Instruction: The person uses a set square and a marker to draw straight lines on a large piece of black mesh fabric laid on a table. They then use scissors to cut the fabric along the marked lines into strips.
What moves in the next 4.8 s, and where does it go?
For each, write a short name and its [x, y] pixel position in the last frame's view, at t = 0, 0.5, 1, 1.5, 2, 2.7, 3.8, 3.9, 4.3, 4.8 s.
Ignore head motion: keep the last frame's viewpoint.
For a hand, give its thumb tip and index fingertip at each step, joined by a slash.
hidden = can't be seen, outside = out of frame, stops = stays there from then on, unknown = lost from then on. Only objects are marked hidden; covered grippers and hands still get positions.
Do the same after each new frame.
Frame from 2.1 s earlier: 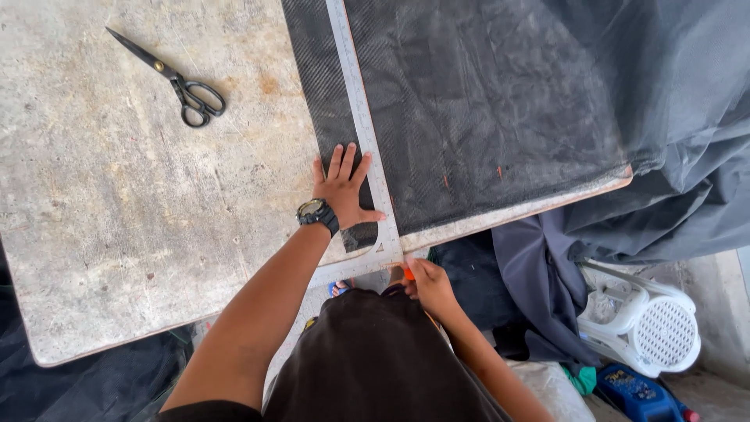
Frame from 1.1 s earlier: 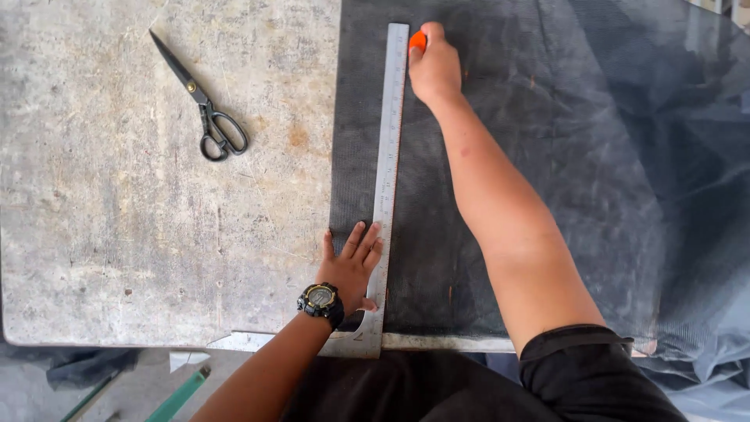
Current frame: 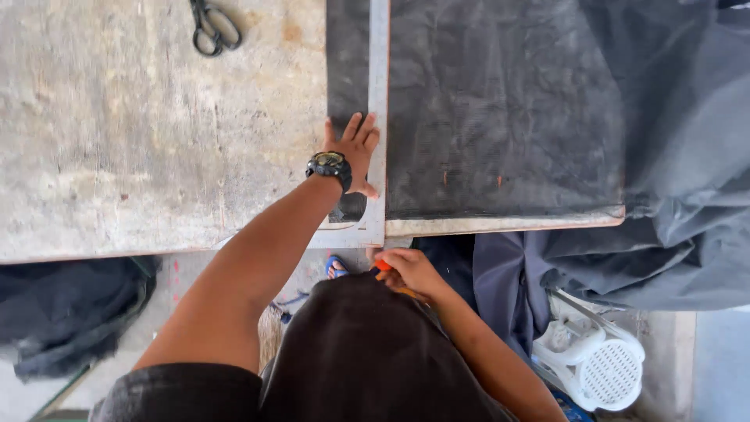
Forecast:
metal L-shaped set square: [377, 94] [412, 119] [436, 84] [431, 102] [435, 96] [434, 79] [436, 72] [436, 70] [434, 73] [442, 87]
orange tailor's chalk: [383, 265] [408, 284] [415, 267] [421, 250] [426, 252] [464, 156] [452, 12] [453, 66] [455, 259] [430, 257]
left hand: [375, 199]/[375, 133] [409, 218]/[407, 151] [434, 168]/[429, 108] [426, 171]/[425, 113] [431, 170]/[428, 111] [431, 171]/[430, 111] [434, 166]/[438, 108] [434, 168]/[439, 109] stops
right hand: [388, 258]/[377, 259] [405, 264]/[403, 270] [424, 228]/[419, 230] [421, 238]/[418, 248] [426, 237]/[422, 248] [466, 159]/[464, 141] [448, 20]/[452, 10] [448, 75]/[450, 63] [451, 239]/[448, 230] [429, 235]/[422, 253]

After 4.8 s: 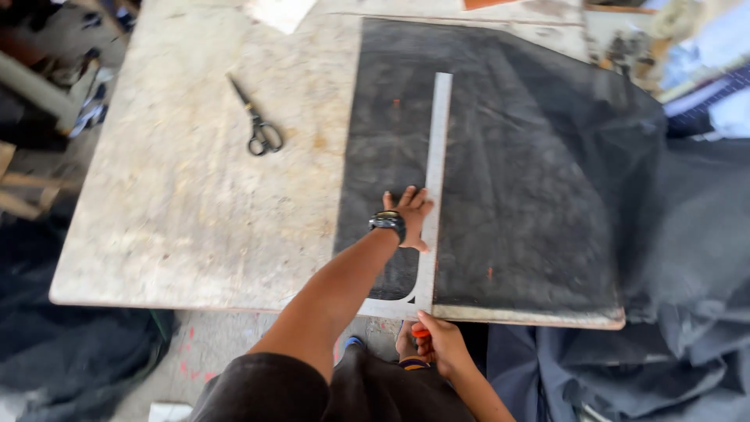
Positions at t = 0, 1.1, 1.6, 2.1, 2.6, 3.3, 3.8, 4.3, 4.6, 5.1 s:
metal L-shaped set square: [435, 182] [483, 185] [482, 191] [478, 188] [479, 186] [482, 185] [481, 178] stops
orange tailor's chalk: [421, 333] [469, 331] [472, 336] [473, 335] [472, 336] [483, 304] [491, 281] [488, 139] [489, 87] [485, 337]
left hand: [427, 251]/[432, 202] [475, 239]/[474, 203] [476, 243]/[479, 200] [476, 245]/[476, 202] [478, 245]/[481, 200] stops
right hand: [420, 311]/[414, 329] [471, 315]/[467, 322] [474, 324]/[468, 332] [475, 324]/[470, 332] [474, 324]/[469, 332] [489, 320]/[485, 329] [489, 288]/[492, 268] [487, 142]/[489, 132] [488, 95]/[490, 87] [486, 336]/[478, 318]

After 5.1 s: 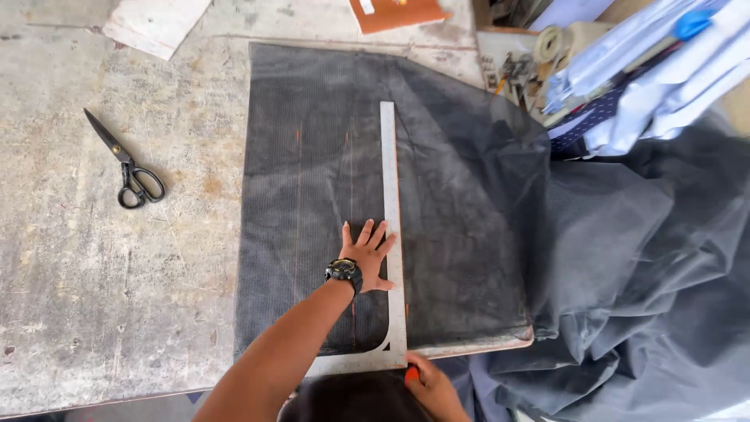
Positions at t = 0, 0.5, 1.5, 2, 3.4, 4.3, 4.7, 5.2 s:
metal L-shaped set square: [391, 213] [390, 246] [284, 134] [288, 131] [288, 126] [291, 131] [290, 127] [329, 132]
orange tailor's chalk: [411, 374] [402, 396] [287, 286] [297, 283] [303, 191] [317, 26] [318, 266] [315, 273]
left hand: [396, 287]/[396, 233] [391, 338]/[380, 293] [280, 234]/[261, 227] [287, 222]/[286, 167] [287, 221]/[287, 163] [290, 226]/[284, 159] [287, 223]/[288, 166] [329, 219]/[328, 164]
right hand: [411, 373]/[404, 354] [405, 380]/[409, 392] [286, 276]/[284, 281] [295, 286]/[290, 287] [299, 197]/[307, 182] [314, 33]/[318, 44] [318, 266]/[318, 263] [315, 276]/[317, 280]

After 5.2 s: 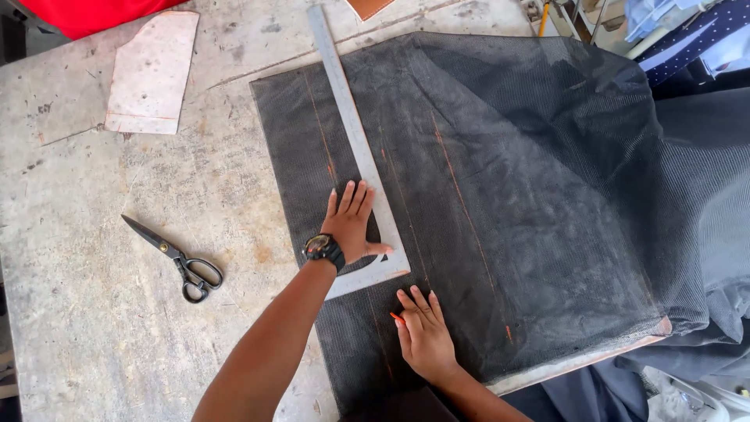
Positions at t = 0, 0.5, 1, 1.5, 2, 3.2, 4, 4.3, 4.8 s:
metal L-shaped set square: [363, 155] [369, 130] [369, 134] [370, 133] [368, 128] [398, 170] [417, 160] [419, 176] [431, 147]
orange tailor's chalk: [396, 318] [396, 315] [407, 300] [413, 218] [371, 91] [429, 321] [429, 325] [426, 334] [425, 331]
left hand: [392, 250]/[372, 189] [397, 224]/[378, 165] [396, 224]/[378, 163] [398, 225]/[379, 164] [397, 227]/[379, 165] [423, 270]/[408, 210] [447, 263]/[431, 199] [447, 285]/[433, 226] [454, 256]/[443, 197]
right hand: [398, 322]/[401, 324] [397, 319]/[399, 319] [408, 302]/[407, 295] [410, 225]/[419, 224] [369, 99]/[378, 98] [428, 324]/[429, 305] [427, 328]/[428, 306] [425, 332]/[423, 324] [426, 329]/[424, 326]

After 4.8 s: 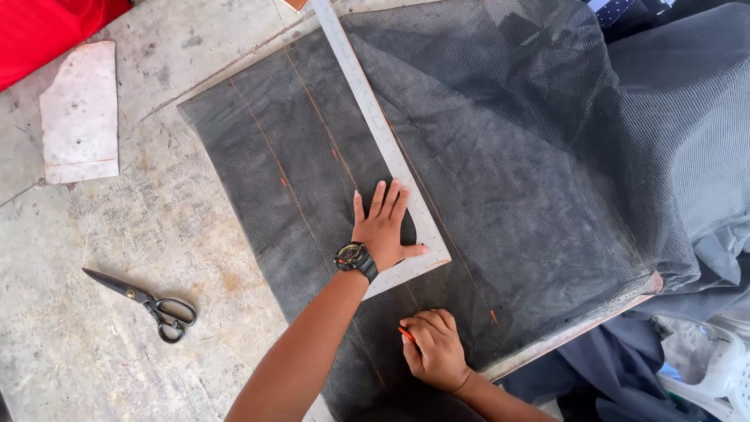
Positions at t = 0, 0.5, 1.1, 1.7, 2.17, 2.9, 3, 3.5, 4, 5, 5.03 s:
metal L-shaped set square: [383, 138] [387, 143] [387, 141] [382, 138] [379, 136] [378, 142] [378, 146] [358, 165] [266, 257] [48, 396] [46, 398]
orange tailor's chalk: [405, 334] [406, 331] [407, 327] [403, 137] [345, 15] [461, 235] [458, 236] [416, 272] [366, 315] [172, 378] [172, 378]
left hand: [428, 248]/[406, 188] [433, 246]/[408, 186] [435, 246]/[407, 187] [430, 250]/[408, 188] [434, 250]/[407, 187] [428, 245]/[406, 191] [422, 235]/[407, 193] [386, 333]/[365, 299] [322, 404]/[305, 384] outside/[126, 418] outside/[127, 418]
right hand: [406, 333]/[404, 328] [406, 328]/[407, 329] [407, 325]/[405, 324] [401, 143]/[411, 145] [346, 20]/[351, 17] [449, 234]/[457, 233] [437, 239]/[453, 233] [415, 230]/[440, 217] [346, 331]/[365, 318] [139, 362]/[144, 341] [146, 353]/[149, 331]

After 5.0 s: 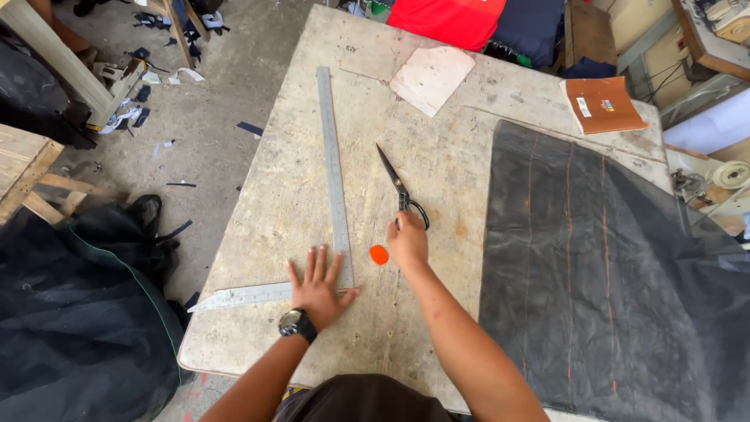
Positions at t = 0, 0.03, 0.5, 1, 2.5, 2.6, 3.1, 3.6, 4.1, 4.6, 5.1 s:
metal L-shaped set square: [336, 193] [336, 192] [340, 185] [373, 201] [425, 262] stops
black tailor's scissors: [402, 193] [403, 192] [404, 207] [477, 354] outside outside [518, 421] [522, 399] [525, 379] [526, 353] [528, 353]
left hand: [357, 286]/[338, 251] [358, 286]/[339, 252] [361, 284]/[339, 250] [363, 294]/[347, 261] [484, 378]/[480, 330] [484, 377]/[480, 330] [485, 377]/[479, 330] [484, 378]/[479, 330] [483, 377]/[478, 329] [483, 379]/[479, 331] [509, 348]/[510, 318]
right hand: [389, 224]/[394, 215] [394, 223]/[398, 212] [401, 230]/[412, 215] [471, 388]/[470, 382] outside outside outside outside [516, 406]/[517, 407] [519, 377]/[520, 379] [521, 371]/[523, 377]

